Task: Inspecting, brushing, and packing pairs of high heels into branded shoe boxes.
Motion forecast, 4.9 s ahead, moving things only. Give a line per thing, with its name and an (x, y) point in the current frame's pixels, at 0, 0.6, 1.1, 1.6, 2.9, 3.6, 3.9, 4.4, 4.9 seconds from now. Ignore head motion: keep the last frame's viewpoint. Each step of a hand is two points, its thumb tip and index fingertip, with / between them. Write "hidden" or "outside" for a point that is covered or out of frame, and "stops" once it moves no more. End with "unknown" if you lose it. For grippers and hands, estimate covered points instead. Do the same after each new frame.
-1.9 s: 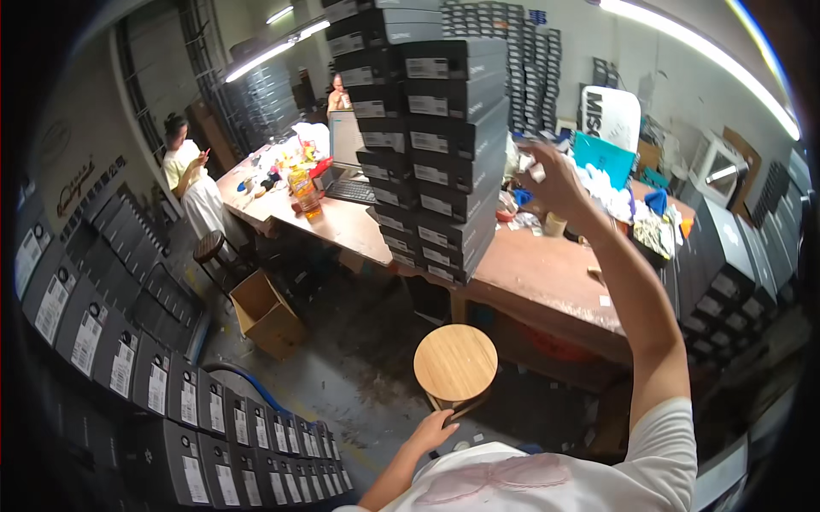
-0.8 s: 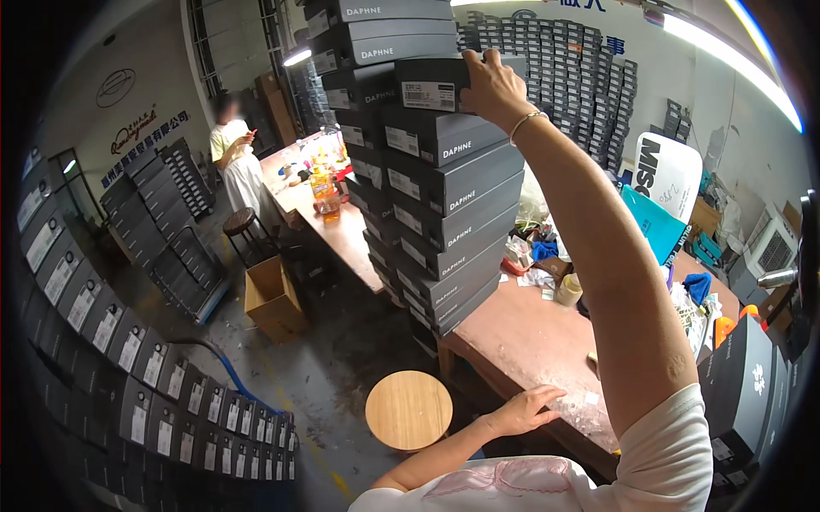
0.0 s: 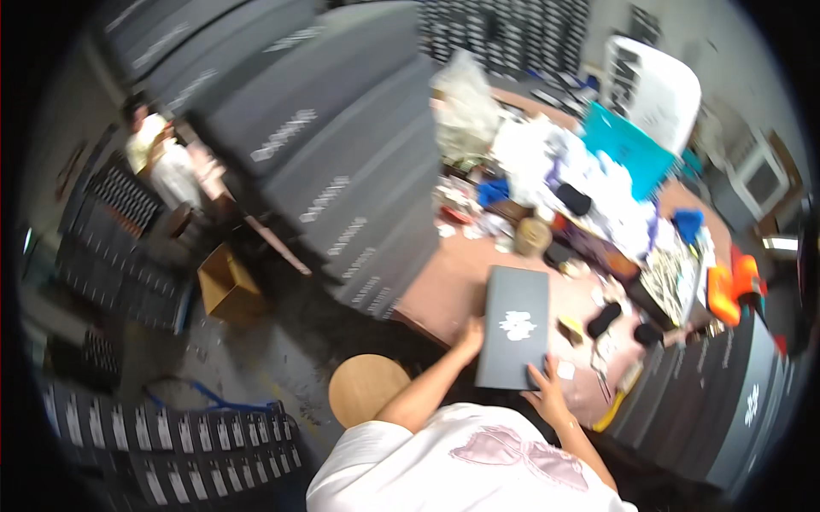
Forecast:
dark grey shoe box base: (512, 335) (539, 306) stops
dark grey shoe box lid with white interior: (515, 325) (477, 301) (459, 294) stops
teal high-heeled shoe: hidden (523, 325) (523, 325) (523, 325) (508, 327) (514, 330) (493, 330) (489, 339) (496, 331)
teal high-heeled shoe: hidden (551, 323) (551, 323) (559, 316) (532, 330) (536, 335) (525, 318) (531, 312) (535, 311)
white tissue paper sheet: hidden (544, 302) (537, 313) (490, 275) (454, 289) stops
small crumpled paper wad: hidden hidden hidden hidden (490, 369) (536, 331) (537, 325) stops
white shoe toe insert: hidden hidden hidden hidden (516, 314) (521, 315) (494, 316) (501, 321) (508, 326)
white shoe toe insert: hidden hidden hidden (555, 346) hidden hidden (511, 327) hidden hidden
left hand: (483, 317)/(481, 326) (459, 289)/(453, 276) (527, 320)/(543, 313) (478, 260)/(484, 243) (491, 299)/(518, 331) (502, 309)/(526, 328) (480, 307)/(502, 328) (476, 315)/(500, 337) (479, 305)/(507, 329)
right hand: (523, 395)/(529, 363) (464, 351)/(468, 336) (536, 342)/(546, 323) (570, 341)/(568, 330) (499, 371)/(508, 355) (531, 329)/(539, 323) (522, 336)/(527, 335) (488, 335)/(489, 324) (516, 342)/(520, 329)

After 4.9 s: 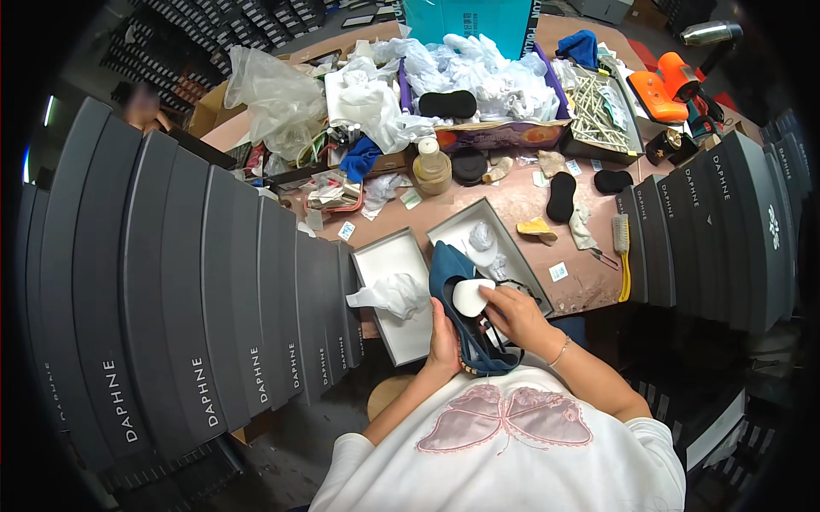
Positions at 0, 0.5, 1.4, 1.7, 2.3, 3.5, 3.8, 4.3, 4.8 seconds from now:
teal high-heeled shoe: (464, 311) (457, 321) (463, 323) (458, 328) (471, 314) (472, 312) (467, 315) (386, 295) (386, 295)
teal high-heeled shoe: (493, 314) (473, 279) (498, 286) (498, 286) (498, 286) (498, 286) (498, 286) (484, 286) (476, 317)
small crumpled paper wad: (498, 266) (498, 266) (498, 266) (498, 266) hidden (464, 287) (458, 295) hidden hidden
white shoe toe insert: (471, 297) (447, 303) (453, 302) (448, 308) (459, 291) hidden hidden hidden hidden
left hand: (428, 298)/(472, 293) (422, 314)/(463, 310) (438, 313)/(471, 307) (432, 319)/(470, 320) (438, 301)/(478, 306) (450, 300)/(482, 297) (460, 308)/(484, 315) (454, 295)/(451, 282) (446, 300)/(471, 299)
right hand: (491, 306)/(485, 291) (474, 289)/(467, 271) (463, 305)/(457, 292) (474, 300)/(463, 256) (478, 291)/(478, 276) (469, 294)/(471, 276) (462, 294)/(459, 252) (486, 327)/(492, 318) (482, 318)/(478, 305)

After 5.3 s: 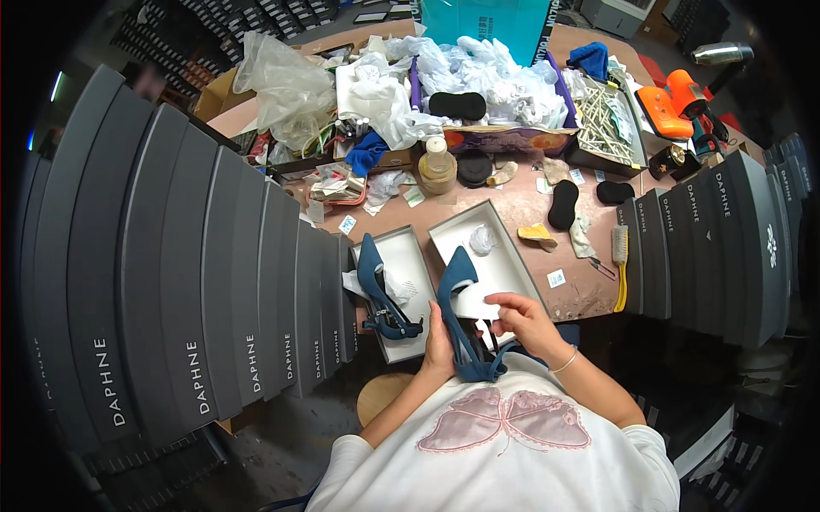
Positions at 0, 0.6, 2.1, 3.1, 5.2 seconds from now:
teal high-heeled shoe: (466, 316) (475, 310) (535, 237) (605, 316) (576, 220)
yellow-handled brush: (620, 264) (620, 264) (620, 259) (537, 338) (599, 214)
left hand: (428, 301)/(467, 299) (437, 310)/(455, 296) (493, 270)/(505, 272) (504, 333)/(500, 370) (473, 280)/(520, 295)
right hand: (497, 315)/(486, 298) (463, 311)/(464, 303) (617, 277)/(626, 264) (561, 332)/(549, 305) (577, 216)/(596, 199)

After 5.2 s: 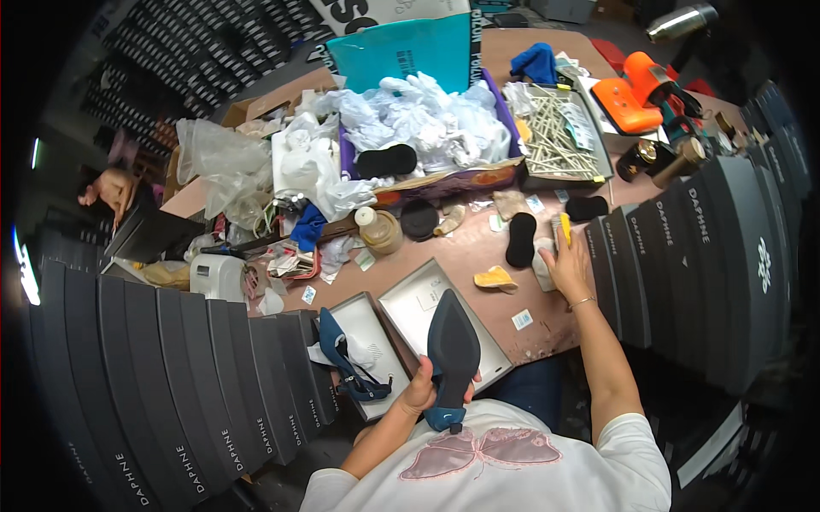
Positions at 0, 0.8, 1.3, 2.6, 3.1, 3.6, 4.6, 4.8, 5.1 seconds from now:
teal high-heeled shoe: (348, 358) (348, 358) (348, 358) (343, 348) (428, 382) (414, 383) (434, 396) (431, 392) (425, 390)
teal high-heeled shoe: (452, 358) (381, 325) (427, 399) (432, 336) stops
black oval sponge: (520, 239) (419, 221) (486, 291) (472, 340) (434, 317) (458, 283) (457, 321) (443, 394) (425, 409)
left hand: (416, 356)/(473, 357) (379, 330)/(444, 334) (412, 364)/(464, 387) (335, 354)/(313, 342) (427, 388)/(450, 385) (386, 347)/(427, 334) (410, 362)/(441, 342) (397, 356)/(439, 347) (395, 352)/(440, 347)
right hand: (541, 249)/(560, 226) (437, 240)/(423, 223) (470, 341)/(463, 330) (465, 342)/(453, 321) (420, 327)/(417, 297) (447, 277)/(448, 255) (456, 353)/(447, 348) (448, 385)/(438, 380) (435, 430)/(417, 422)

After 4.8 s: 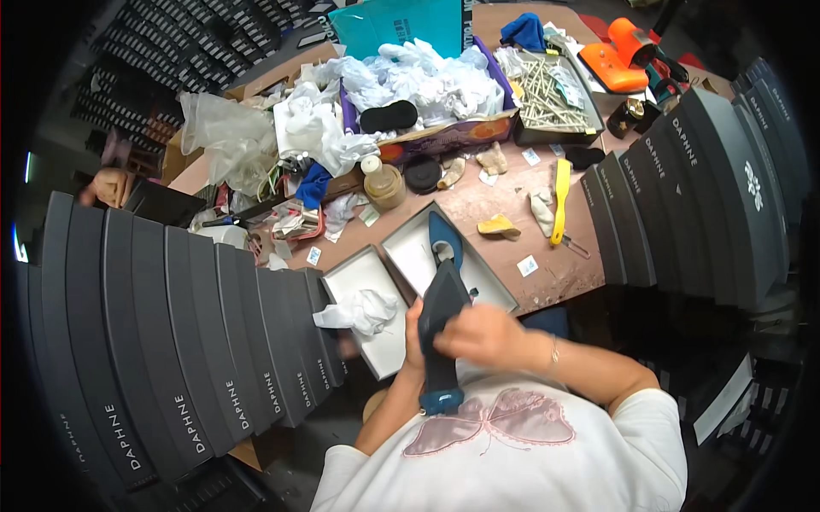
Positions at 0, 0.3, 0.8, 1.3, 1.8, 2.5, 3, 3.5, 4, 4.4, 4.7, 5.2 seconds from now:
teal high-heeled shoe: (443, 333) (434, 336) (444, 331) (440, 274) (459, 294) (383, 296) (359, 289) (431, 276) (439, 290) (393, 363) (375, 370) (343, 357)
yellow-handled brush: (560, 201) (560, 201) (560, 201) (560, 200) (532, 217) (465, 239) (469, 332) (477, 252) (477, 297) (395, 309) (403, 281) (507, 315)
black oval sponge: (455, 335) (437, 356) (446, 348) (505, 228) stops
left hand: (407, 296)/(448, 285) (404, 294)/(449, 287) (413, 316)/(448, 306) (451, 321)/(458, 309) (466, 331)/(465, 323) (358, 268)/(398, 274) (332, 271)/(369, 264) (401, 283)/(425, 267) (394, 298)/(409, 283) (409, 324)/(439, 323) (391, 318)/(415, 316) (349, 308)/(375, 307)
right hand: (460, 318)/(451, 310) (450, 370)/(432, 361) (462, 347)/(446, 335) (554, 201)/(570, 176) (527, 244)/(513, 218) (475, 259)/(468, 229) (480, 345)/(468, 316) (456, 264)/(456, 237) (454, 282)/(455, 238) (419, 345)/(378, 285) (424, 323)/(415, 262) (510, 331)/(491, 307)

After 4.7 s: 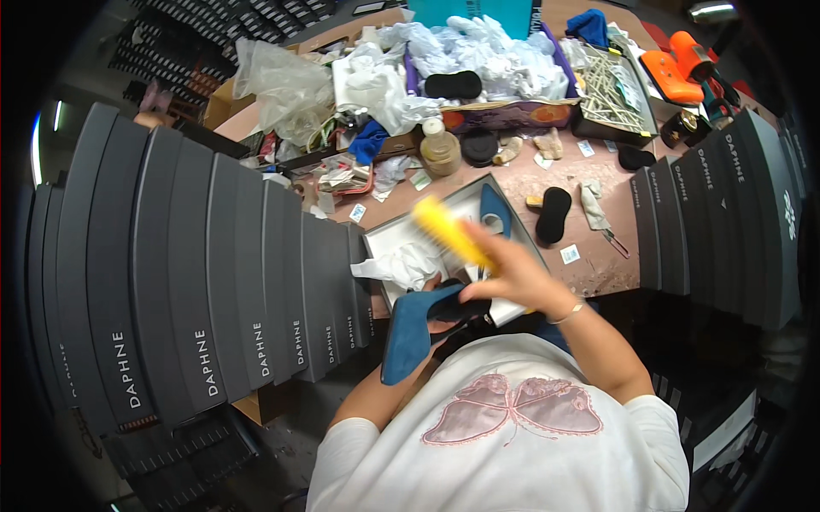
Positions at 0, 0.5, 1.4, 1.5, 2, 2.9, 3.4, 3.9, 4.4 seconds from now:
teal high-heeled shoe: (424, 325) (382, 314) (407, 274) (407, 276) (390, 257) stops
teal high-heeled shoe: (496, 220) (496, 220) (496, 220) (496, 220) (499, 229) (442, 267) (470, 265) (506, 228) (521, 254)
yellow-handled brush: (461, 241) (549, 296) (575, 243) (594, 241) (497, 244) (554, 267) (506, 285) (612, 217) (605, 224)
left hand: (433, 283)/(457, 284) (390, 268)/(416, 270) (411, 252)/(431, 241) (414, 255)/(434, 246) (395, 293)/(410, 301) (443, 262)/(460, 260) (439, 249)/(451, 245) (497, 263)/(518, 270) (453, 265)/(472, 264)
right hand: (473, 288)/(472, 225) (548, 314)/(534, 286) (580, 238)/(575, 222) (591, 236)/(589, 219) (499, 264)/(508, 226) (549, 297)/(552, 252) (512, 310)/(509, 282) (570, 248)/(587, 203) (513, 300)/(497, 279)

